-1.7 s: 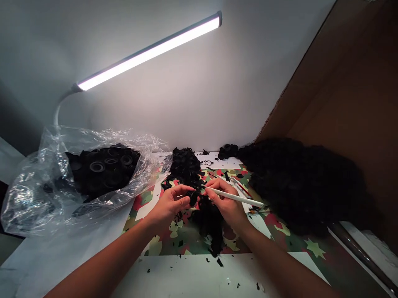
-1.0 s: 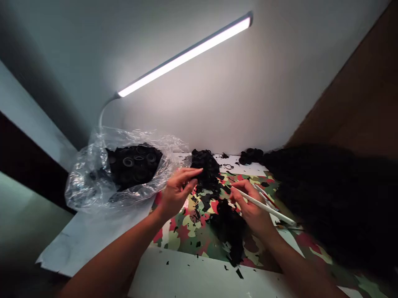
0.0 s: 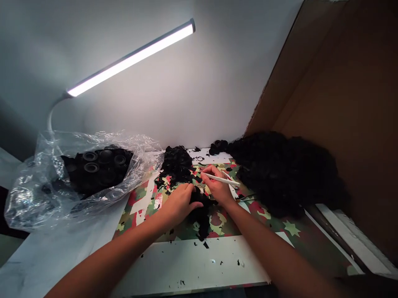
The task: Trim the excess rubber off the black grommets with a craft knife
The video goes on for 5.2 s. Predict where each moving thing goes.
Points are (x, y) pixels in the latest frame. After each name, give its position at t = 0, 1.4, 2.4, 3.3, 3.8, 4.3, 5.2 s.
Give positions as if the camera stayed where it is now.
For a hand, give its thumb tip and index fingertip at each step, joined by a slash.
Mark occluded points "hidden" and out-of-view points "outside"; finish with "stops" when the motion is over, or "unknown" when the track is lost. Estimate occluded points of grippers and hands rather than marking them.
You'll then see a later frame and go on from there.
white craft knife: (220, 180) (217, 171) (193, 198) (231, 183) (217, 191) (212, 194) (224, 181)
black rubber grommet: (195, 195) (185, 185) (188, 190) (183, 182) (181, 182) (182, 183) (183, 180)
left hand: (201, 202)/(197, 196) (190, 184)/(190, 183) (192, 195)/(187, 192) (191, 187)/(190, 174) (187, 185)/(187, 178) (189, 187)/(187, 181) (188, 182)/(186, 177)
right hand: (202, 173)/(203, 176) (216, 172)/(215, 174) (194, 184)/(195, 189) (205, 169)/(203, 176) (194, 182)/(198, 186) (193, 185)/(195, 190) (203, 174)/(205, 180)

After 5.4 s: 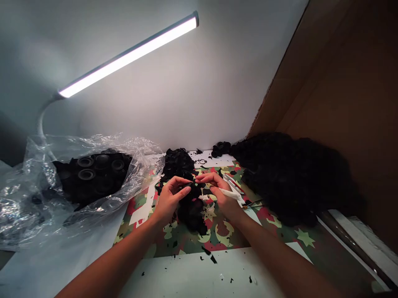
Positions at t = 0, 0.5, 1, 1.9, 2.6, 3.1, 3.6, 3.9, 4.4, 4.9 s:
white craft knife: (228, 193) (201, 204) (201, 205) (207, 185) (199, 199) (210, 177) (214, 184) (217, 183) (217, 185) (207, 203)
black rubber grommet: (186, 187) (191, 194) (189, 195) (189, 197) (187, 198) (190, 194) (189, 193) (191, 191) (190, 190) (191, 186)
left hand: (191, 188)/(189, 184) (197, 200)/(198, 187) (195, 198)/(194, 195) (195, 200)/(195, 197) (195, 201)/(197, 201) (196, 197)/(193, 193) (196, 197)/(194, 189) (191, 194)/(192, 184) (195, 195)/(193, 183) (193, 191)/(192, 180)
right hand: (208, 185)/(202, 185) (193, 198)/(196, 193) (195, 195)/(198, 199) (206, 182)/(207, 192) (203, 200)/(196, 201) (203, 185)/(207, 191) (196, 191)/(198, 199) (196, 191)/(197, 195) (197, 191)/(198, 199) (197, 194)/(195, 199)

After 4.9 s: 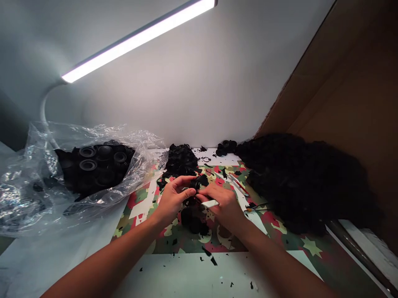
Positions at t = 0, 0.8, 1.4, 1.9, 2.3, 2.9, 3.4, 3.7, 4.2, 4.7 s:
white craft knife: (211, 204) (216, 185) (211, 189) (226, 176) (222, 185) (228, 177) (224, 183) (224, 183) (228, 178) (228, 177)
black rubber grommet: (195, 185) (193, 190) (194, 195) (214, 220) (194, 195) (194, 197) (196, 190) (197, 191) (186, 181) (146, 150)
left hand: (197, 190)/(196, 178) (199, 194)/(197, 186) (199, 202)/(202, 197) (206, 218)/(214, 220) (203, 200)/(200, 196) (204, 201)/(201, 197) (199, 193)/(199, 184) (195, 188)/(199, 183) (180, 173)/(193, 177) (152, 155)/(154, 149)
right hand: (201, 194)/(198, 198) (198, 193)/(200, 188) (204, 192)/(204, 197) (214, 182)/(213, 187) (205, 185)/(204, 189) (217, 175)/(218, 185) (202, 188)/(204, 200) (203, 188)/(204, 199) (214, 175)/(213, 184) (216, 176)/(218, 183)

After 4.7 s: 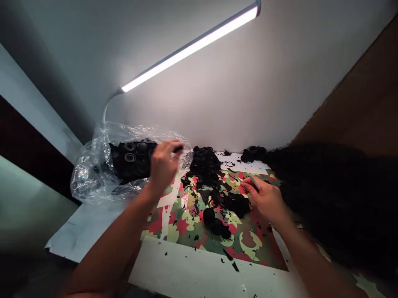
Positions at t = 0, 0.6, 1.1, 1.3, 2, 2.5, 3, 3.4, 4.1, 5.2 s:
white craft knife: (255, 184) (248, 187) (265, 189) (264, 189) (252, 210) (245, 197) (260, 192) (238, 202) (248, 192) (245, 193)
black rubber grommet: hidden hidden (220, 190) (220, 189) (214, 186) (218, 187) (218, 182) (220, 189) (220, 192) (218, 192)
left hand: (181, 153)/(184, 148) (200, 163)/(201, 159) (223, 187)/(225, 182) (222, 186)/(223, 186) (225, 194)/(218, 185) (224, 195)/(217, 187) (219, 185)/(216, 173) (226, 196)/(226, 181) (226, 199)/(221, 190) (226, 198)/(218, 194)
right hand: (241, 181)/(243, 188) (240, 202)/(244, 198) (259, 177)/(238, 183) (264, 177)/(238, 184) (230, 194)/(231, 199) (237, 188)/(233, 191) (243, 187)/(241, 191) (227, 190)/(226, 190) (224, 194)/(225, 190) (230, 188)/(227, 191)

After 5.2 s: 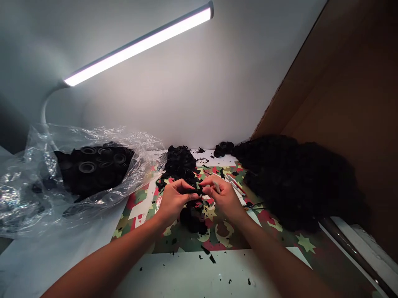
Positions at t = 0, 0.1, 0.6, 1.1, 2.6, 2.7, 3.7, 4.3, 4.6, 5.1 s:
white craft knife: (216, 187) (212, 192) (214, 180) (233, 171) (212, 186) (242, 174) (223, 210) (221, 212) (230, 189) (236, 188)
black rubber grommet: (192, 191) (193, 192) (197, 200) (204, 205) (192, 191) (193, 190) (191, 192) (191, 192) (190, 189) (192, 189)
left hand: (200, 195)/(193, 192) (202, 197)/(194, 194) (197, 197)/(201, 207) (204, 203)/(200, 206) (201, 196)/(199, 186) (201, 194)/(200, 186) (198, 194)/(196, 193) (201, 195)/(197, 195) (200, 194)/(196, 188) (200, 195)/(195, 186)
right hand: (203, 185)/(201, 189) (200, 191)/(201, 193) (200, 187)/(207, 192) (212, 176)/(219, 185) (210, 186)/(209, 189) (226, 174)/(215, 182) (201, 196)/(200, 200) (201, 193)/(196, 193) (207, 182)/(206, 186) (213, 175)/(207, 185)

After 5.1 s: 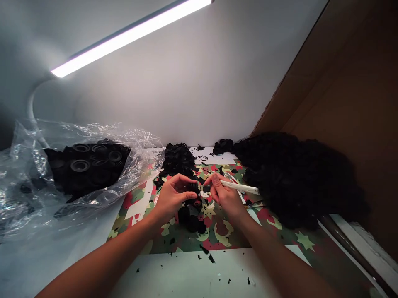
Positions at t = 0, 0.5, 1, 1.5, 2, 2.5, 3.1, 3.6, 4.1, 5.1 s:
white craft knife: (236, 186) (231, 200) (235, 202) (213, 222) (238, 209) (218, 212) (204, 212) (223, 188) (214, 203) (226, 214)
black rubber grommet: (190, 188) (193, 187) (194, 187) (194, 185) (193, 188) (192, 193) (194, 196) (203, 203) (190, 190) (193, 188)
left hand: (199, 194)/(194, 184) (199, 193)/(196, 182) (198, 193)/(196, 182) (194, 184)/(195, 177) (198, 195)/(193, 172) (198, 194)/(196, 190) (197, 198)/(201, 198) (199, 202)/(205, 204) (194, 191)/(194, 187) (196, 191)/(197, 183)
right hand: (213, 173)/(206, 183) (203, 182)/(203, 195) (203, 181)/(204, 194) (196, 194)/(194, 196) (219, 179)/(205, 175) (202, 186)/(198, 185) (201, 194)/(203, 197) (212, 178)/(214, 184) (202, 183)/(203, 186) (201, 188)/(214, 195)

